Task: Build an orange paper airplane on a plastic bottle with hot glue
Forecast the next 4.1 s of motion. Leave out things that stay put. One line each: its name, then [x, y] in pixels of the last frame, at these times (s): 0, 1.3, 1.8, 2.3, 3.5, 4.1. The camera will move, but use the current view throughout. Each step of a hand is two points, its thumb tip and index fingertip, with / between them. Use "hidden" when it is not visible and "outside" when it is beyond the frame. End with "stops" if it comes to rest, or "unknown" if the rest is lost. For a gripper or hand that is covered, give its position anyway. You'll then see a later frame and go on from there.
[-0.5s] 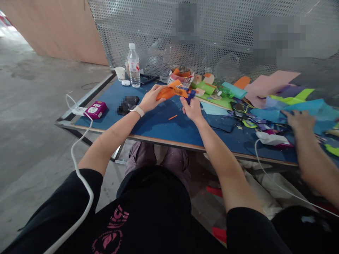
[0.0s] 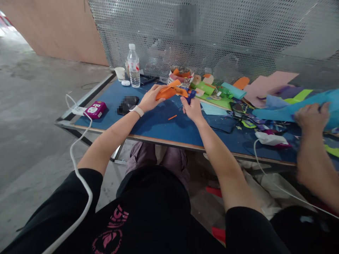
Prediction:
orange paper and bottle airplane: [170, 91] [161, 82] [160, 83] [159, 82] [167, 85] [166, 93]
blue hot glue gun: [191, 96] [203, 96] [194, 110] hidden hidden [196, 106]
thin orange paper sliver: [173, 117] [173, 117] [173, 117] [173, 117] [165, 90] [166, 87]
left hand: [163, 100]/[167, 87] [158, 85]/[157, 80] [156, 83]/[155, 82] [155, 83]/[155, 81] [163, 91]/[163, 81] [166, 99]/[167, 84]
right hand: [180, 95]/[180, 105] [196, 98]/[198, 97] [197, 114]/[194, 108] unknown

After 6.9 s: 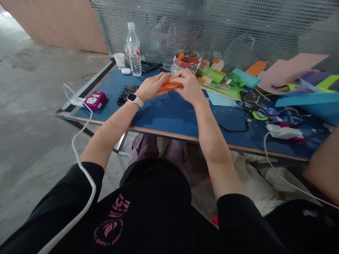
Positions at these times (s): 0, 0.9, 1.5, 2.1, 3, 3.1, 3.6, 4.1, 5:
orange paper and bottle airplane: [169, 85] [170, 82] [171, 81] [170, 76] [171, 71] [173, 73] [173, 77] [170, 74] [159, 64]
left hand: [169, 93]/[172, 77] [169, 90]/[172, 70] [169, 91]/[172, 71] [168, 87]/[166, 71] [170, 84]/[166, 70] [170, 87]/[168, 71] [171, 89]/[170, 74] [168, 86]/[164, 71] [153, 64]/[156, 70]
right hand: [166, 85]/[168, 83] [168, 83]/[166, 82] [170, 82]/[169, 80] [172, 79]/[175, 71] [166, 82]/[170, 86] [167, 80]/[172, 83] [176, 75]/[175, 77] [188, 72]/[182, 74] [194, 77]/[196, 81]

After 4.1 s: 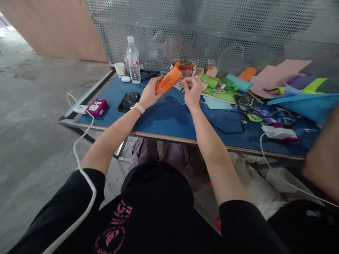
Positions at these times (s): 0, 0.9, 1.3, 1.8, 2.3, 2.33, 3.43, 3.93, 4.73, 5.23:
orange paper and bottle airplane: [168, 81] [157, 72] [169, 79] [171, 83] [169, 85] [169, 85] [167, 90] [164, 94] [160, 96] [159, 95]
left hand: [166, 92]/[162, 78] [152, 72]/[154, 77] [162, 80]/[161, 81] [161, 81]/[160, 84] [160, 81]/[157, 89] [160, 81]/[157, 89] [159, 84]/[157, 91] [159, 88]/[156, 92] [152, 91]/[149, 85] [163, 99]/[162, 87]
right hand: [184, 79]/[179, 81] [190, 83]/[193, 87] [174, 82]/[175, 88] [179, 79]/[179, 86] [176, 81]/[178, 89] [176, 81]/[178, 89] [173, 87]/[176, 93] [170, 94]/[173, 94] [171, 95]/[174, 92] [173, 93]/[174, 91]

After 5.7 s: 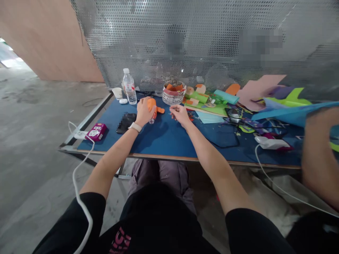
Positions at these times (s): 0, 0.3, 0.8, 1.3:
left hand: [152, 108]/[150, 99] [157, 112]/[156, 103] [159, 116]/[161, 107] [162, 117]/[164, 108]
right hand: [169, 110]/[170, 110] [168, 114]/[168, 114] [173, 93]/[173, 90] unknown

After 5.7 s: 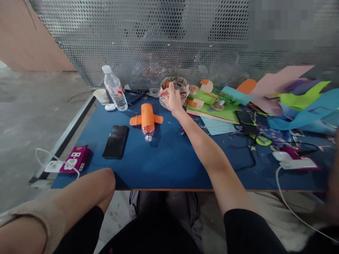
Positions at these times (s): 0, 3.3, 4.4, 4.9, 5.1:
yellow-handled scissors: hidden [185, 90] [191, 119] stops
long orange paper scrap: hidden [156, 93] [167, 78] hidden hidden
right hand: [163, 79]/[157, 88] [180, 81]/[183, 96] [181, 117]/[192, 119] stops

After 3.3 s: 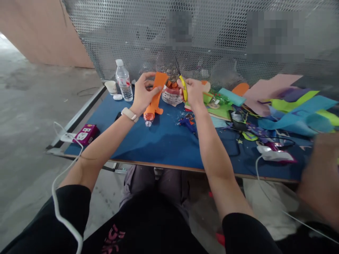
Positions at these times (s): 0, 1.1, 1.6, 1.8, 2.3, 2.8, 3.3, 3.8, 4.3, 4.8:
yellow-handled scissors: [182, 83] [186, 108] [186, 109] [186, 109] [190, 107] [167, 122] stops
long orange paper scrap: [159, 85] [170, 75] hidden hidden hidden [169, 80] stops
rectangular orange paper sheet: hidden hidden hidden [177, 85] [180, 70] [160, 93] [161, 100] [161, 100] [161, 100] [159, 100]
left hand: [163, 87]/[162, 75] [179, 91]/[181, 90] unknown
right hand: [178, 74]/[181, 89] [178, 104]/[187, 109] [178, 104]/[186, 109] [178, 104]/[187, 110] [183, 99]/[186, 108] [158, 118]/[161, 125] [160, 118]/[163, 126] [159, 118]/[164, 128] [158, 118]/[163, 128] [156, 119]/[162, 127]

